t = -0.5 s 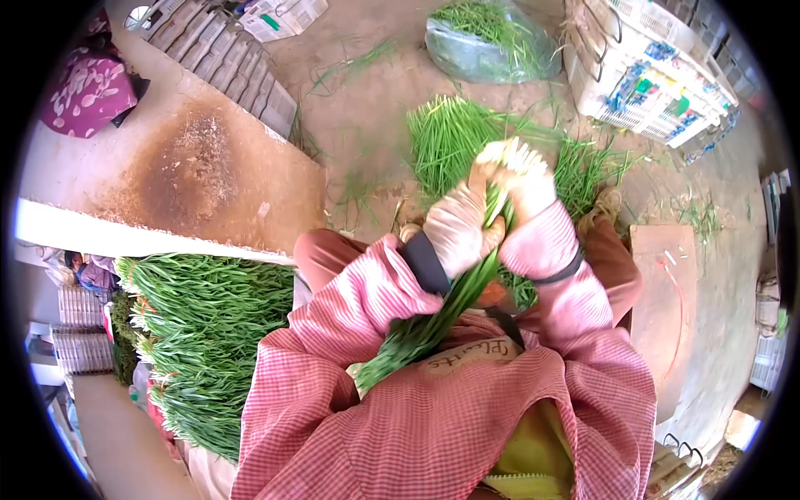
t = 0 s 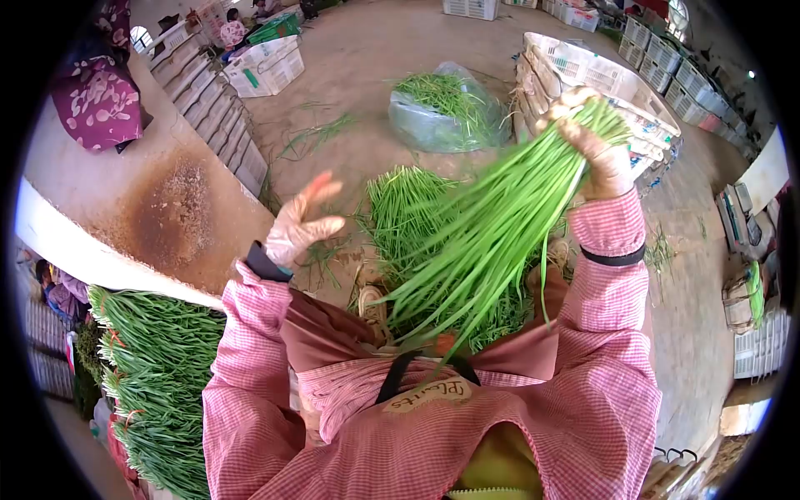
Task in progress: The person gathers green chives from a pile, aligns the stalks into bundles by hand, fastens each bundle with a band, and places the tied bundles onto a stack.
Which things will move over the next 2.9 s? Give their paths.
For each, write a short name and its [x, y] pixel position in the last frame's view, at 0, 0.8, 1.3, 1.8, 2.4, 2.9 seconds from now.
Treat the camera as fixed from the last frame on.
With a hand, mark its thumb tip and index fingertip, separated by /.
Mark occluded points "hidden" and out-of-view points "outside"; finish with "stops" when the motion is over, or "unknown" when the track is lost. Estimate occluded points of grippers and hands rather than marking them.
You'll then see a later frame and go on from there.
bunch of green chives: [506, 219] [357, 235] [234, 235] [321, 296] [336, 325] [315, 320]
left hand: [343, 243]/[331, 191] [332, 226]/[349, 205] [237, 245]/[235, 219] [315, 321]/[312, 281] [309, 340]/[309, 302] [312, 335]/[318, 305]
right hand: [565, 128]/[570, 99] [363, 268]/[360, 196] [231, 256]/[229, 226] [438, 201]/[409, 202] [399, 306]/[402, 293] [460, 295]/[472, 282]

